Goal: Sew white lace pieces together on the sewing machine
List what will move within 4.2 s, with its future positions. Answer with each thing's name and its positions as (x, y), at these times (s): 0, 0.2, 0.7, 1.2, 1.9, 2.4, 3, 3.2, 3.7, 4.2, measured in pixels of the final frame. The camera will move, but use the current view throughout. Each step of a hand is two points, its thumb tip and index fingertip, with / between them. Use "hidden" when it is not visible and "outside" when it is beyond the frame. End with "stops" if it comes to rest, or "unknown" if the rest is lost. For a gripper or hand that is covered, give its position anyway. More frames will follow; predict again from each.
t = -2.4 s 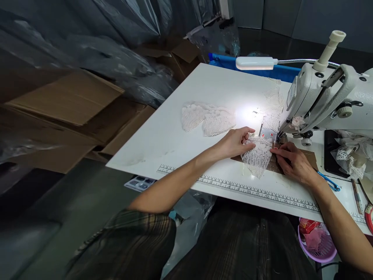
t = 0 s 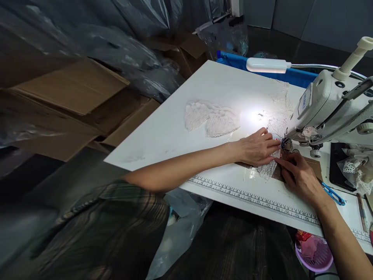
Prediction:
white lace piece: (268, 163) (269, 161) (270, 163) (270, 163) (272, 163) (274, 158) (276, 152) (276, 150) (277, 148) (275, 147)
left hand: (274, 157)/(278, 152) (276, 156)/(280, 151) (275, 155)/(281, 149) (275, 156)/(282, 149) (276, 157)/(275, 156) (277, 154)/(277, 151) (277, 147)/(278, 140) (275, 144)/(273, 146) (273, 161)/(269, 160) (278, 162)/(277, 155)
right hand: (283, 168)/(272, 160) (284, 166)/(273, 158) (284, 166)/(274, 158) (284, 164)/(274, 158) (285, 165)/(275, 158) (284, 160)/(278, 150) (287, 160)/(280, 150) (294, 157)/(287, 149) (290, 161)/(286, 156) (280, 159)/(280, 160)

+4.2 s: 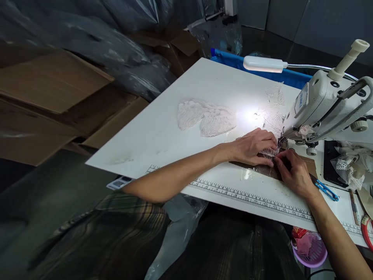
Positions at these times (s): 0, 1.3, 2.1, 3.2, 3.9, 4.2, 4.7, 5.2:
white lace piece: (271, 146) (272, 150) (272, 144) (273, 140) (272, 134) (273, 133) (273, 129) (272, 128)
left hand: (274, 161)/(273, 154) (272, 159)/(270, 160) (272, 158)/(266, 161) (268, 164)/(268, 160) (269, 163)/(272, 153) (270, 163)/(274, 151) (270, 163)/(276, 146) (271, 162)/(277, 144)
right hand: (276, 158)/(276, 159) (279, 169)/(268, 164) (283, 162)/(274, 152) (283, 160)/(274, 151) (282, 159)/(275, 149) (281, 160)/(275, 148) (293, 154)/(289, 154) (288, 154)/(285, 153)

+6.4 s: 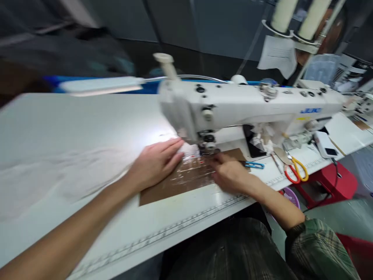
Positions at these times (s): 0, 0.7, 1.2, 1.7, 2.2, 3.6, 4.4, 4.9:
white lace piece: (182, 142) (182, 150) (182, 142) stops
beige fabric scrap: hidden (284, 156) (224, 180) (182, 181) (175, 172) (177, 173) (200, 168) (200, 166)
left hand: (184, 150)/(186, 149) (196, 178)/(214, 167) (214, 190)/(215, 167) (177, 183)/(177, 178) (172, 171)/(165, 174) (167, 180)/(170, 175) (198, 177)/(199, 168) (198, 169)/(203, 157)
right hand: (215, 172)/(209, 164) (293, 167)/(288, 157) (238, 181)/(241, 185) (184, 187)/(202, 181) (170, 168)/(188, 161) (172, 167)/(191, 158) (211, 172)/(199, 172) (211, 169)/(201, 164)

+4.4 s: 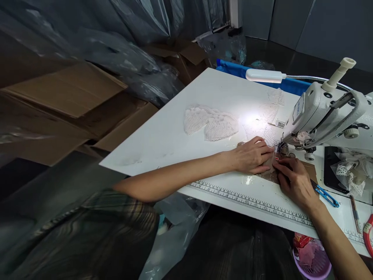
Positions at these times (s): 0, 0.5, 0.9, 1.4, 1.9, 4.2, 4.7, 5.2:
beige fabric scrap: (273, 161) (273, 159) (274, 157) (274, 155) (274, 151) (269, 143) stops
left hand: (269, 168)/(270, 160) (271, 161)/(278, 154) (273, 159)/(278, 155) (271, 157)/(276, 158) (274, 153)/(278, 147) (268, 135)/(266, 139) (267, 134)/(265, 139) (268, 134)/(267, 129)
right hand: (280, 171)/(271, 164) (281, 169)/(274, 159) (284, 168)/(274, 160) (283, 167)/(274, 158) (283, 168)/(277, 156) unknown

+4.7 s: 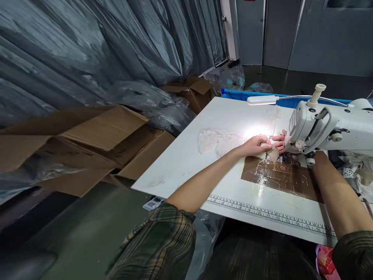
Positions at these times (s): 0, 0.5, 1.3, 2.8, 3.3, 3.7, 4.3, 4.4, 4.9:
beige fabric scrap: (273, 154) (275, 153) (273, 147) (273, 147) (273, 147) (280, 143) stops
white lace piece: (219, 142) (219, 142) (223, 137) (254, 176) (277, 177) (283, 177) (278, 175) (271, 176) (266, 177)
left hand: (271, 145)/(270, 150) (272, 145)/(270, 141) (248, 130)/(252, 122) (258, 166)/(256, 160) (264, 159)/(268, 155) (274, 151)/(279, 150) (274, 173)/(273, 169) (273, 166)/(275, 162) (264, 171)/(265, 156)

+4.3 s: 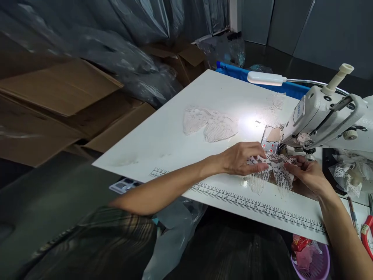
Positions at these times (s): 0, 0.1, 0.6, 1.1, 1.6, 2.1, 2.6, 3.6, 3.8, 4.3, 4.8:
white lace piece: (272, 169) (264, 169) (258, 169) (259, 165) (258, 165) (258, 166) (258, 165) (257, 165) (258, 167) (259, 169) (265, 167)
left hand: (267, 167)/(266, 162) (268, 159)/(269, 154) (256, 163)/(258, 147) (260, 159)/(257, 146) (260, 161)/(257, 146) (261, 162)/(257, 146) (262, 160)/(258, 146) (252, 157)/(256, 145) (259, 153)/(262, 152) (265, 166)/(267, 162) (272, 160)/(275, 153)
right hand: (281, 162)/(284, 163) (274, 161)/(275, 161) (274, 166)/(267, 159) (279, 164)/(270, 157) (278, 167)/(268, 160) (277, 173)/(266, 167) (277, 175)/(265, 168) (276, 174)/(265, 168) (276, 174)/(265, 168) (276, 173)/(265, 168) (279, 170)/(270, 163)

